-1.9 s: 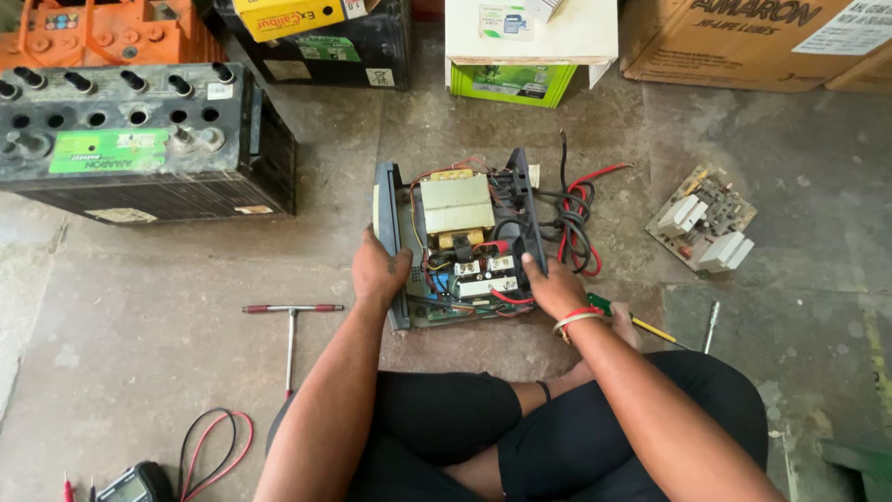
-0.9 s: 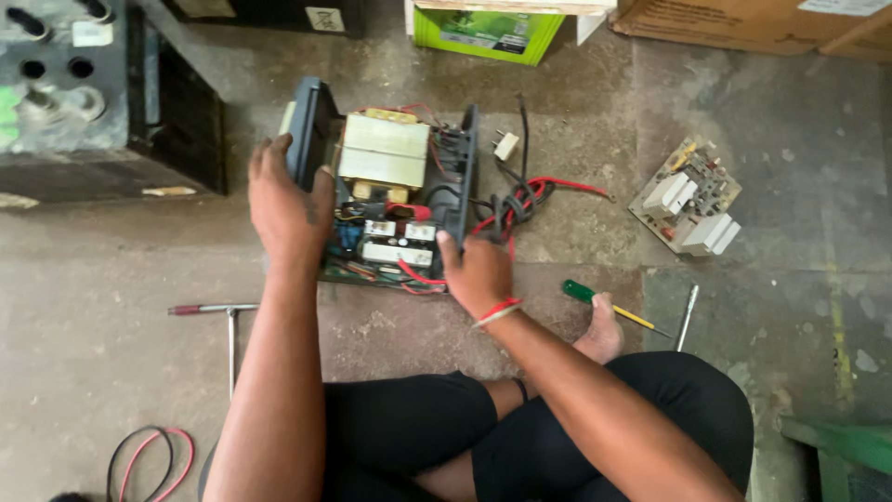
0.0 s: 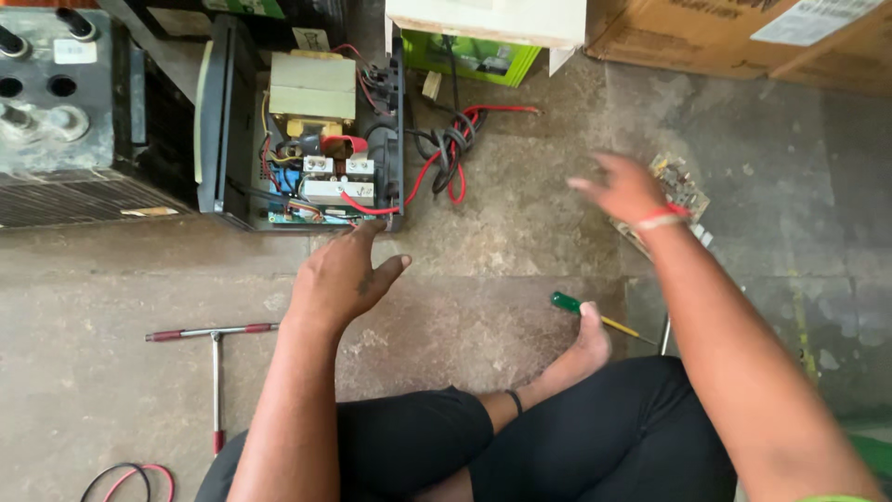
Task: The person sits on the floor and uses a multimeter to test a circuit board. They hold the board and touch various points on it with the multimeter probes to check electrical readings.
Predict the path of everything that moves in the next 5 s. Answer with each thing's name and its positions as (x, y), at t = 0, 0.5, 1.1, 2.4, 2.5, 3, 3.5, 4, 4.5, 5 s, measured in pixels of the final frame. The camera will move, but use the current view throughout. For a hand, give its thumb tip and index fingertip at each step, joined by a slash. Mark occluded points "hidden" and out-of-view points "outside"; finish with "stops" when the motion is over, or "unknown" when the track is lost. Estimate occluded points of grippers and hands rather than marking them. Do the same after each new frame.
circuit board with heat sinks: (672, 198) (676, 205) (664, 188) (488, 296) (488, 297) (477, 303) (445, 319) (447, 311) (414, 288) (430, 289)
left hand: (404, 266)/(379, 226) (419, 275)/(392, 235) (431, 284)/(407, 249) (464, 298)/(449, 270) (465, 296)/(449, 269) (460, 324)/(461, 264) (425, 323)/(436, 298) (450, 398)/(460, 267) (403, 273)/(430, 257) (424, 329)/(440, 253)
right hand: (568, 184)/(590, 151) (655, 200)/(716, 205) (659, 173)/(678, 177) (597, 307)/(533, 297) (594, 311)/(534, 296) (583, 347)/(528, 300) (520, 356)/(505, 322) (532, 347)/(520, 339) (504, 301)/(492, 293) (519, 305)/(509, 303)

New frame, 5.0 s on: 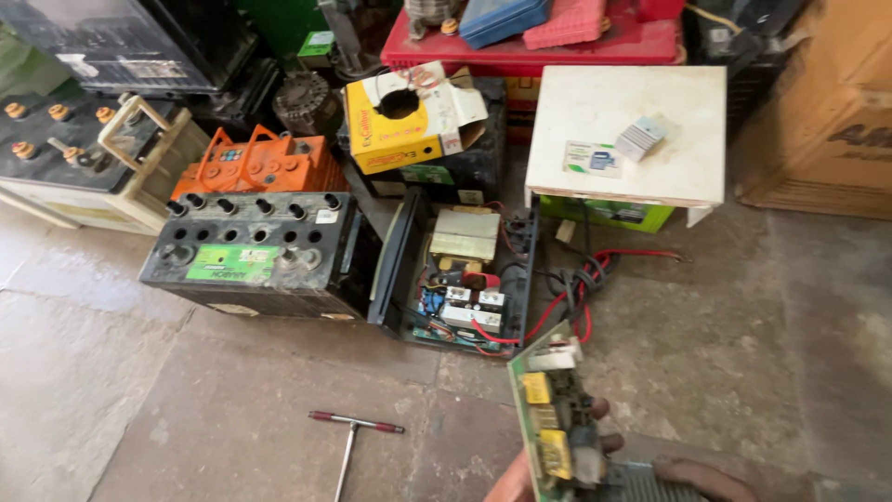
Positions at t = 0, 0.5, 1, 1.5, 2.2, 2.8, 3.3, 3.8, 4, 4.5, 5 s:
circuit board with heat sinks: (571, 435) (564, 457) (569, 480) (602, 495) (583, 458) (585, 457) (583, 468) (576, 496) (580, 478) (631, 438) (657, 416)
left hand: (543, 456)/(573, 396) (512, 461)/(583, 432) (497, 445)/(561, 449) (504, 433)/(576, 440) (527, 451)/(594, 451) (527, 452)/(590, 452) (533, 492)/(587, 492) (528, 474)/(581, 472) (527, 467)/(582, 465) (548, 431)/(516, 375) (615, 464)/(576, 426)
right hand: (676, 481)/(664, 476) outside outside outside/(685, 492) outside/(698, 472) outside/(691, 460) outside/(708, 491) outside outside/(711, 490) (705, 478)/(706, 408) (627, 472)/(645, 378)

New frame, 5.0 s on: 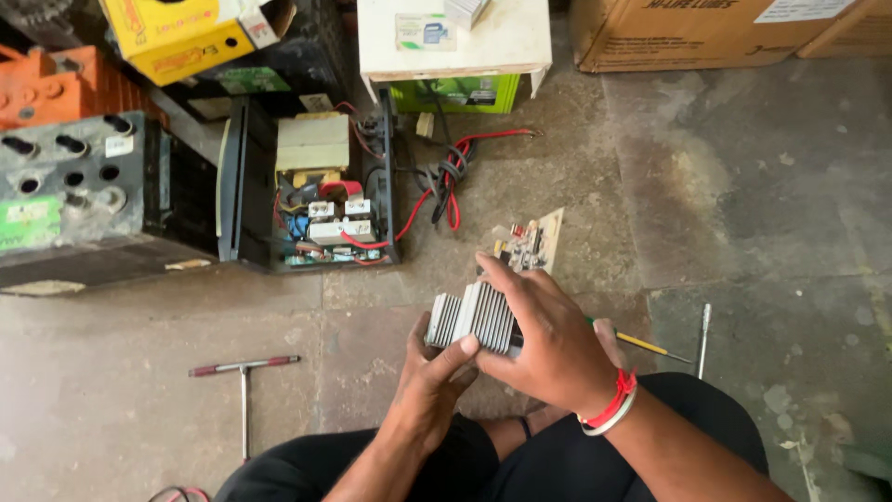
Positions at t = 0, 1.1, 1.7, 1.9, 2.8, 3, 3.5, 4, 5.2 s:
circuit board with heat sinks: (502, 286) (578, 313) (590, 302) (579, 295) (520, 317) (547, 317) (517, 308) (483, 318) (512, 304)
left hand: (469, 341)/(436, 313) (442, 356)/(456, 346) (449, 352)/(464, 344) (474, 362)/(449, 318) (419, 371)/(396, 279) (411, 339)/(411, 285) (412, 363)/(392, 277) (387, 407)/(358, 251) (413, 380)/(399, 261)
right hand: (476, 348)/(483, 252) (664, 330)/(580, 293) (667, 338)/(594, 295) (641, 349)/(569, 295) (591, 247)/(504, 202) (605, 244)/(520, 202) (619, 240)/(544, 200) (609, 254)/(542, 212) (631, 241)/(576, 220)

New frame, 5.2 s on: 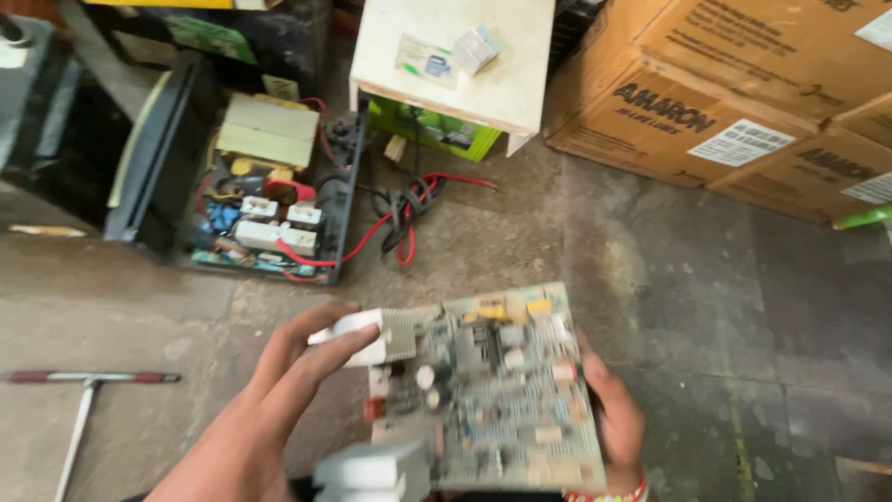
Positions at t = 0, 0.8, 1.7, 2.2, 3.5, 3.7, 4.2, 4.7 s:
circuit board with heat sinks: (474, 397) (409, 388) (394, 397) stops
black digital multimeter: hidden outside outside outside (276, 388) stops
left hand: (346, 478)/(365, 332) (375, 478)/(401, 355) (244, 411)/(170, 341) outside outside outside outside (75, 452)/(95, 410)
right hand: (593, 351)/(536, 315) (534, 378)/(531, 332) (529, 398)/(533, 348) (496, 437)/(507, 392) (486, 481)/(490, 428) (484, 491)/(485, 436) (461, 474)/(466, 423) (483, 430)/(479, 393)

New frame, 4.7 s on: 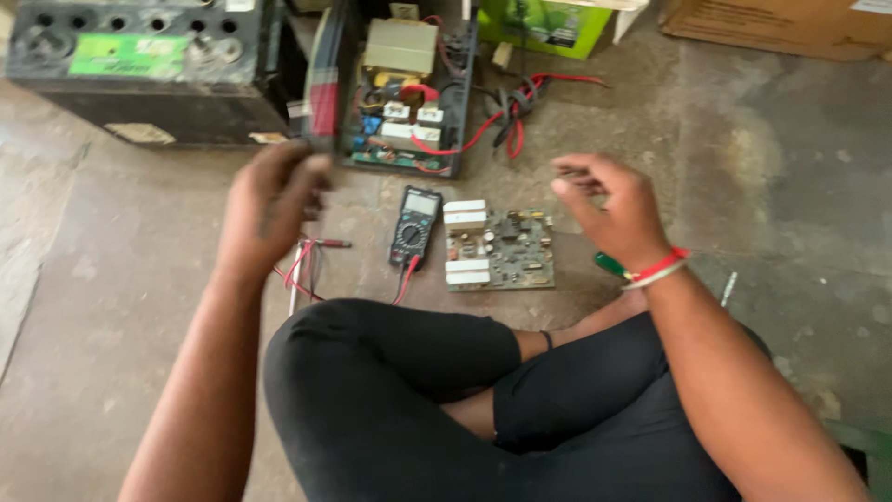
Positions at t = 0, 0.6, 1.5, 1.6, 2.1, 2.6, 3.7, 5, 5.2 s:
red multimeter probe: (309, 174) (557, 147) (526, 184) (525, 183) (520, 186) (512, 187) (520, 187) (512, 191) (513, 191)
black multimeter probe: (289, 294) (492, 196) (506, 208) stops
left hand: (314, 167)/(318, 156) (499, 211)/(493, 192) (503, 225)/(496, 236) (503, 225)/(496, 236) (503, 227)/(498, 235) (503, 231)/(503, 234) (505, 219)/(496, 228) (501, 226)/(499, 227) (501, 228)/(499, 227)
right hand: (559, 184)/(558, 161) (558, 178)/(564, 190) (536, 214)/(542, 213) (535, 214)/(540, 213) stops

